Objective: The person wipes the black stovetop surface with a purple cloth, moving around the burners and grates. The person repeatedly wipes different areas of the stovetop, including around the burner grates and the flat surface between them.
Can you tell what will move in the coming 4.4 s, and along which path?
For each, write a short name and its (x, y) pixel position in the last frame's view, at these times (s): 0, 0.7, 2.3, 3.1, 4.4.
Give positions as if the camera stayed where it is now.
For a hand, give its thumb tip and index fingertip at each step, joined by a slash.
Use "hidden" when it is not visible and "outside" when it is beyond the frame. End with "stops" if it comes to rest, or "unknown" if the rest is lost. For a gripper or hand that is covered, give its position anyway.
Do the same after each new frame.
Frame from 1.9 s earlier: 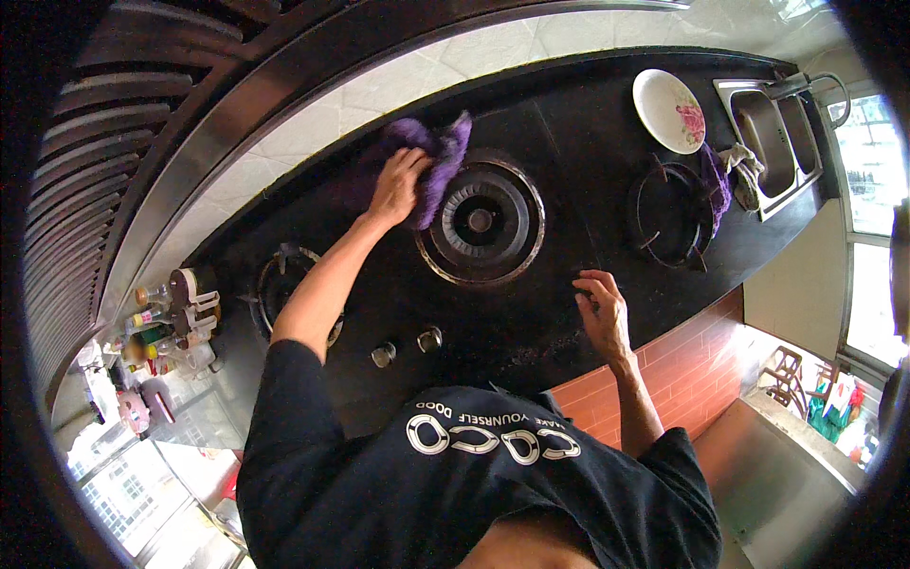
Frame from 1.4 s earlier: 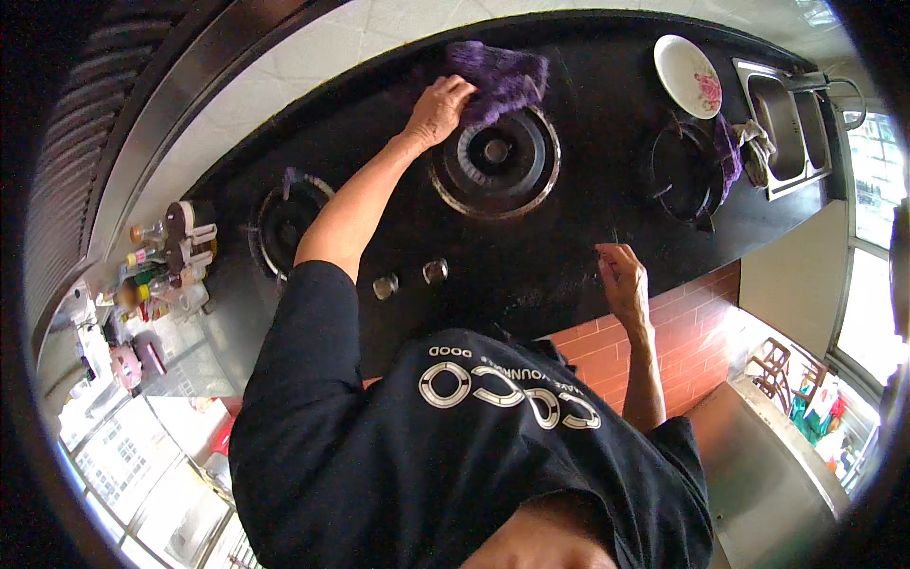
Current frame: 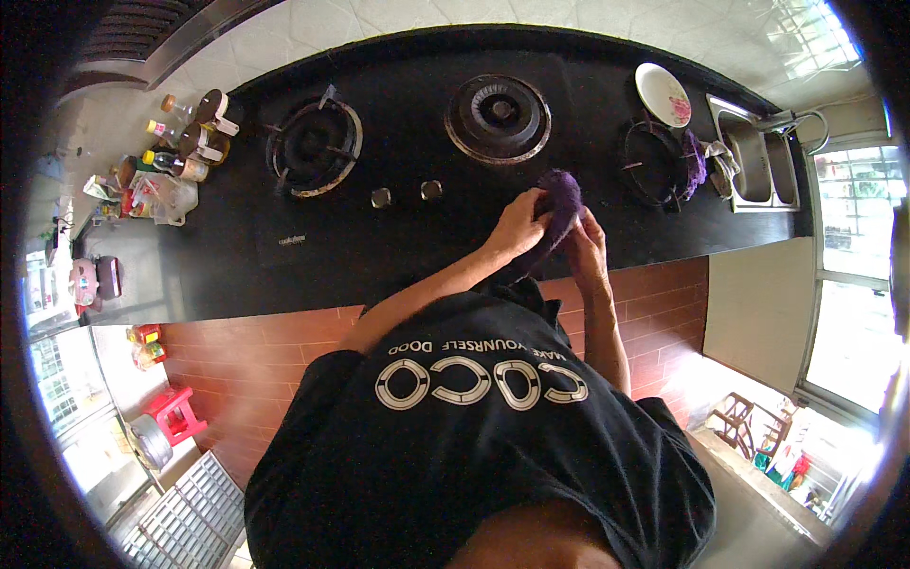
purple cloth: (559, 213) (584, 154) (508, 184) (479, 127) (572, 189)
left hand: (547, 216)/(550, 202) (578, 181)/(580, 180) (490, 225)/(496, 226) (482, 161)/(486, 156) (572, 231)/(569, 217)
right hand: (566, 220)/(561, 205) (588, 134)/(588, 118) (479, 169)/(476, 154) (461, 110)/(463, 109) (544, 127)/(551, 120)

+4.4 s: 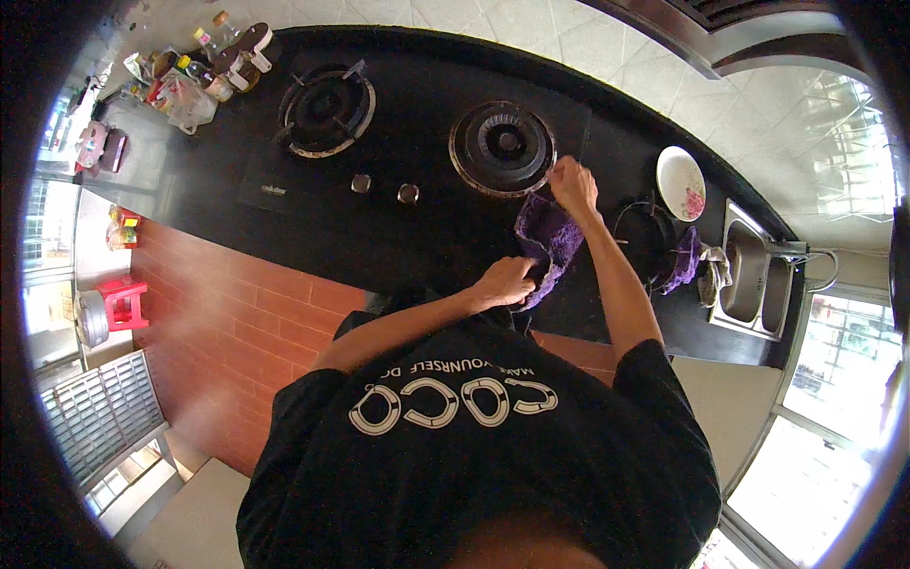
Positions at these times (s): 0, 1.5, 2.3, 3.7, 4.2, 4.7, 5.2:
purple cloth: (547, 242) (558, 226) (493, 87) (560, 104) (562, 113) (566, 123) (566, 123)
left hand: (530, 282)/(534, 268) (567, 260)/(575, 242) (442, 249)/(447, 245) (372, 247)/(378, 247) (283, 266)/(282, 268) (290, 265)/(286, 266) (287, 256)/(285, 262)
right hand: (547, 173)/(557, 168) (589, 233)/(566, 227) (463, 116)/(467, 107) (548, 119)/(545, 108) (530, 110)/(542, 102) (511, 103)/(534, 105) (528, 106)/(539, 102)

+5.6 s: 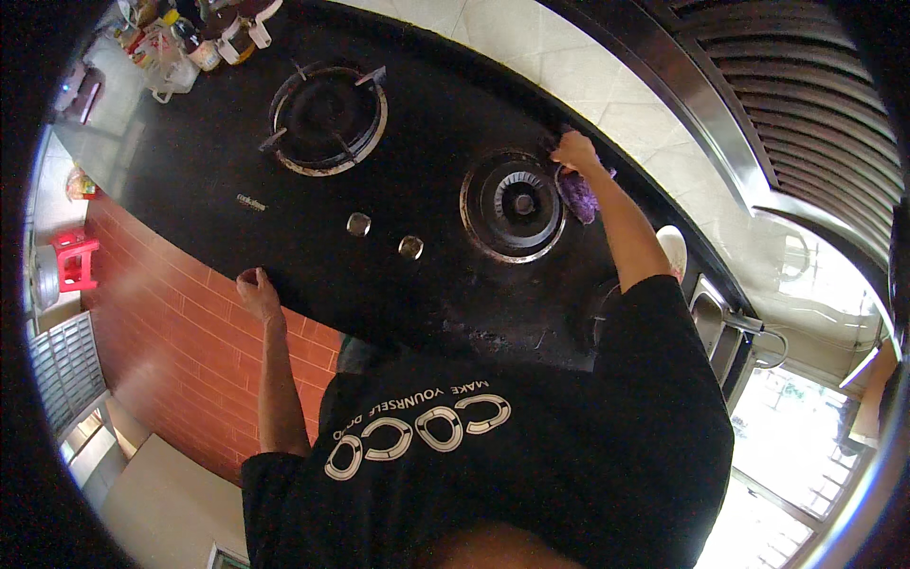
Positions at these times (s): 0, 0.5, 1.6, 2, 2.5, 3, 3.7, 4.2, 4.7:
purple cloth: (577, 182) (577, 182) (595, 190) (563, 162) (574, 170) (595, 225) (591, 199) (577, 179) (575, 173)
left hand: (257, 268)/(253, 272) (261, 271)/(261, 272) (309, 281)/(311, 282) (311, 285)/(314, 287) (303, 288)/(307, 288) (300, 281)/(298, 283) (299, 283)/(296, 291) stops
right hand: (558, 153)/(560, 147) (644, 226)/(638, 227) (570, 191)/(580, 179) (553, 142)/(544, 131) (566, 174)/(547, 154) (584, 236)/(578, 225) (556, 164)/(548, 153) (564, 179)/(555, 172) (553, 163)/(542, 153)

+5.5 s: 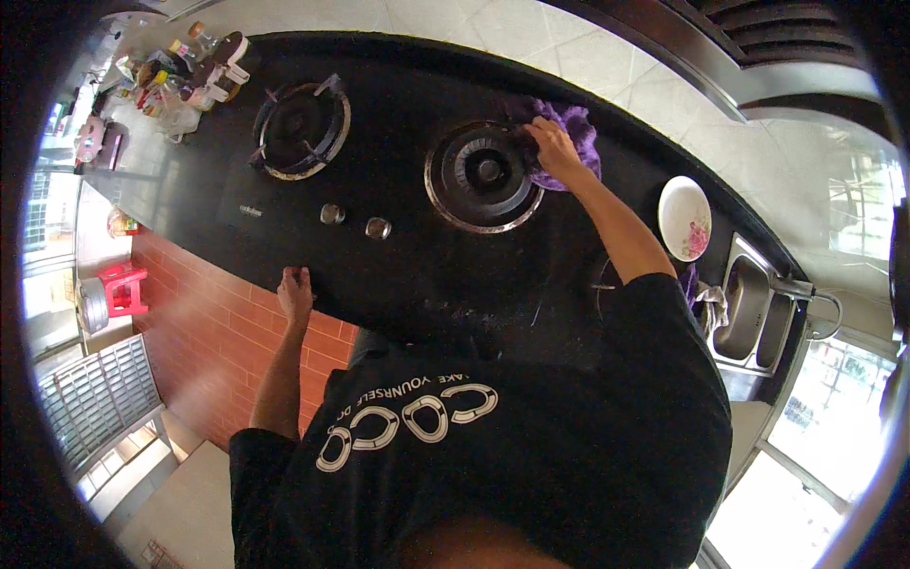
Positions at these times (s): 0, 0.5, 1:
purple cloth: (560, 144) (568, 217) (579, 188)
right hand: (540, 146)/(525, 126) (553, 223)/(543, 212) (606, 167)/(600, 151)

